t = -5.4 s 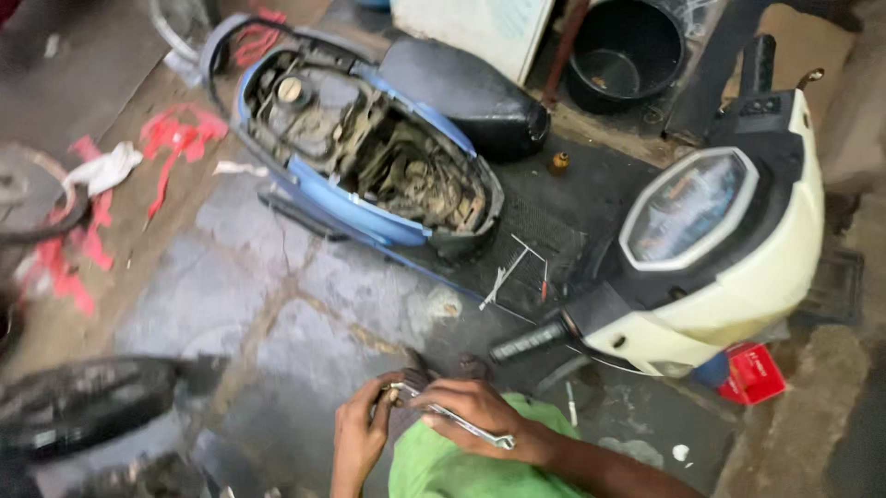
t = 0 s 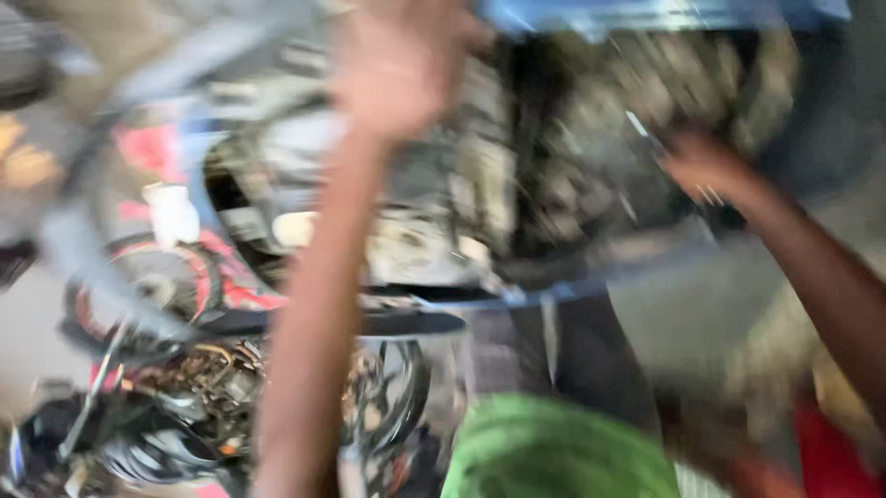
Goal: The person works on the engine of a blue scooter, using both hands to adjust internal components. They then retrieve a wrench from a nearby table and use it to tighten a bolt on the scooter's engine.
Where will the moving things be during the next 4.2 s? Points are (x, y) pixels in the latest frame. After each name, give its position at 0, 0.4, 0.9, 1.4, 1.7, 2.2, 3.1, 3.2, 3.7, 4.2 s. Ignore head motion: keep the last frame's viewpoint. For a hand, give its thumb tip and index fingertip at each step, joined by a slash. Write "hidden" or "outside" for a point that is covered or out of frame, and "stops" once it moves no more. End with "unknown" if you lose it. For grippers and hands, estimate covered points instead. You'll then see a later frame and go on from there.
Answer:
silver metal wrench: (664, 152) (648, 122) (652, 144) (650, 162) (645, 161) (648, 160) (674, 86) (666, 97) (670, 108) (673, 73)
right hand: (653, 162)/(662, 171) (636, 152)/(639, 131) (640, 163)/(642, 169) (637, 183)/(660, 146) (640, 193)/(651, 156) (648, 188)/(656, 171) (681, 99)/(696, 93) (663, 126)/(673, 119) (680, 139)/(692, 131) (679, 85)/(695, 66)

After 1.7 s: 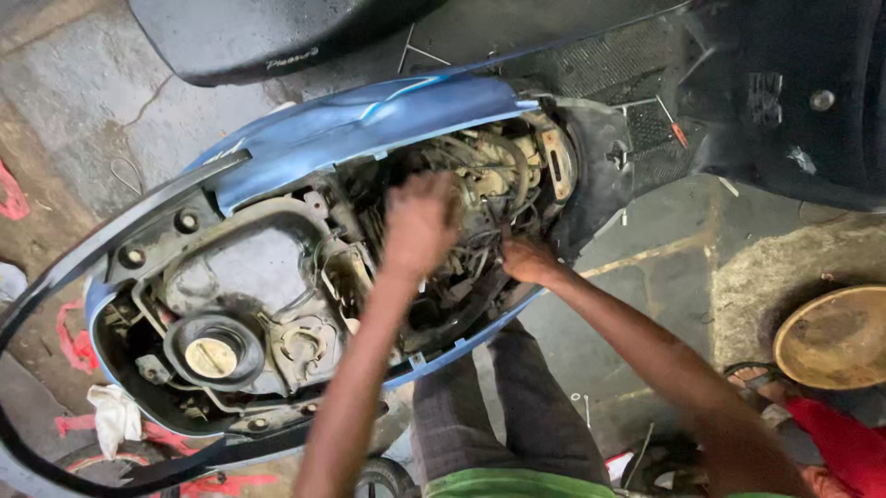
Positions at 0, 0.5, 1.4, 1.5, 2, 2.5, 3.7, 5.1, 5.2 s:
silver metal wrench: (504, 231) (506, 229) (495, 177) (494, 185) (499, 191) (490, 169) (503, 208) (524, 212) (524, 212)
left hand: (455, 212)/(452, 192) (469, 205)/(469, 175) (477, 180)/(479, 163) (479, 180)/(473, 161) (473, 182)/(471, 167) (473, 179)/(469, 169) (478, 180)/(474, 168) (458, 165)/(451, 162) (460, 169)/(452, 165)
right hand: (510, 255)/(507, 226) (515, 249)/(516, 236) (501, 183)/(510, 177) (499, 204)/(504, 197) (511, 209)/(517, 202) (493, 176)/(497, 162) (513, 230)/(518, 229) (541, 232)/(546, 224) (541, 232)/(547, 226)

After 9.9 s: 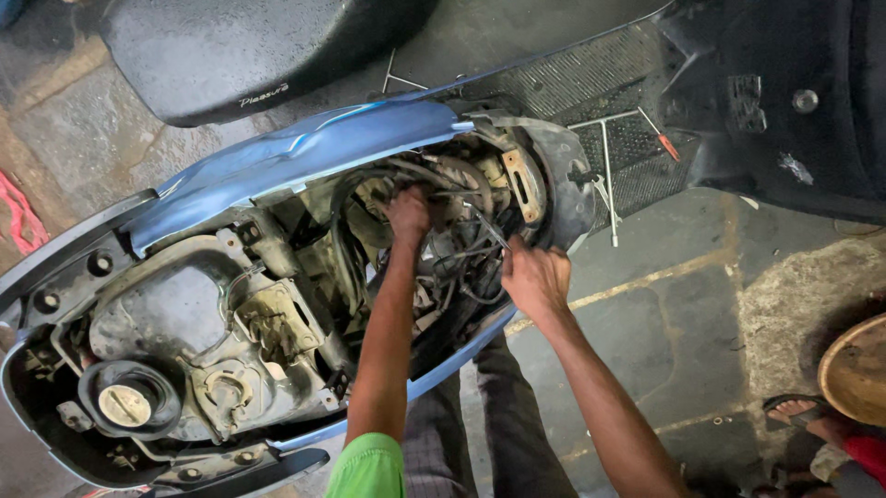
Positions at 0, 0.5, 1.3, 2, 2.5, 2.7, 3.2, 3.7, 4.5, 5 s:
left hand: (419, 187)/(419, 185) (418, 185)/(418, 189) (423, 195)/(425, 192) (431, 188)/(427, 173) (427, 199)/(425, 194) (424, 197)/(424, 197) (422, 192)/(422, 191) (426, 199)/(424, 186) (422, 206)/(425, 200) (433, 199)/(421, 197)

